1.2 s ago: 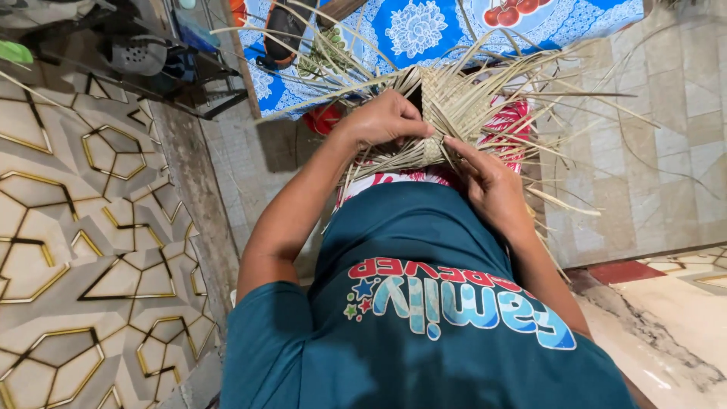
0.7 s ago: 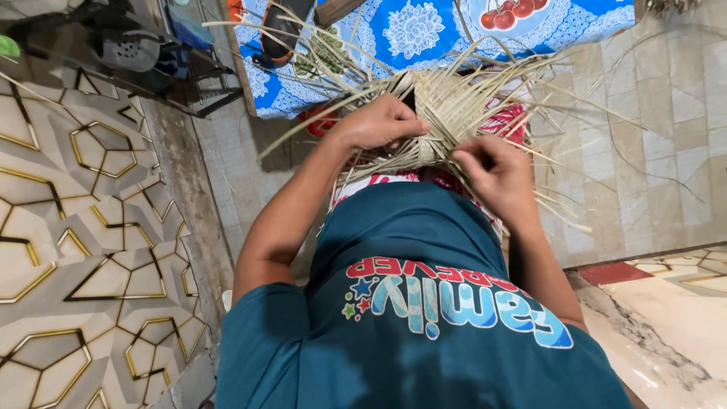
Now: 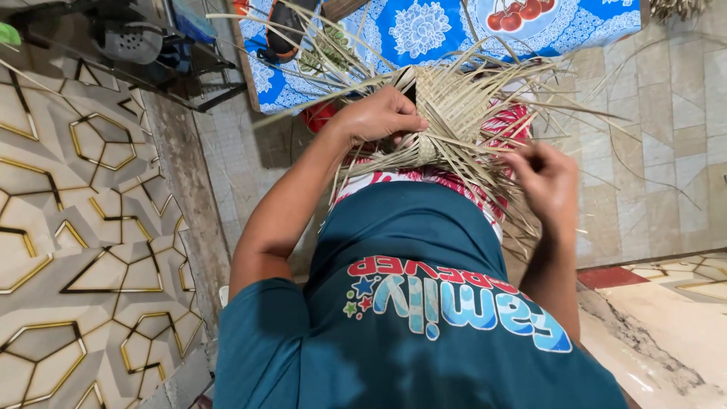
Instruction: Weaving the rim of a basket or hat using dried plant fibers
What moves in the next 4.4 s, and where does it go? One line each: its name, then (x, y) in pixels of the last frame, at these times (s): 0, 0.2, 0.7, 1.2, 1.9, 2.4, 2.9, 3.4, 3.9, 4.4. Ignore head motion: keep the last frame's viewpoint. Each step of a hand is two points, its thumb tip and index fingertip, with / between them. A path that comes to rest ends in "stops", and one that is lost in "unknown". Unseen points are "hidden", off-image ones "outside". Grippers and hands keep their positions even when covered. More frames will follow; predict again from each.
wooden-handled weaving awl: hidden (593, 175) (621, 196) (580, 200) (516, 206) (508, 203) (509, 203) (518, 209) (529, 216) (542, 224)
left hand: (422, 127)/(410, 138) (424, 124)/(402, 138) (429, 120)/(411, 134) (424, 137)/(400, 148) (427, 143)/(424, 146) (407, 124)/(420, 138) (425, 135)/(425, 150) (431, 138)/(427, 142) (431, 145)/(424, 142) (420, 130)/(422, 149)
right hand: (501, 156)/(510, 160) (554, 172)/(562, 178) (585, 198)/(592, 204) (543, 166)/(542, 159) (444, 177)/(449, 175) (435, 179)/(441, 176) (439, 182)/(442, 178) (454, 181)/(458, 181) (460, 173)/(464, 156) (464, 190)/(445, 171)

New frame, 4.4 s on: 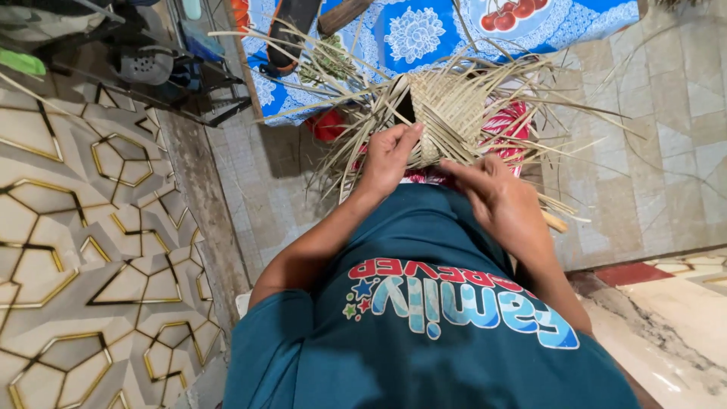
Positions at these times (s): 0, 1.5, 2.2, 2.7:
wooden-handled weaving awl: (545, 216) (522, 198) stops
left hand: (420, 128)/(423, 147) (427, 136)/(418, 141) (420, 126)/(420, 126) (252, 41)/(242, 11)
right hand: (464, 186)/(445, 167) (457, 159)/(438, 153) (445, 158)/(446, 149) (448, 163)/(448, 156)

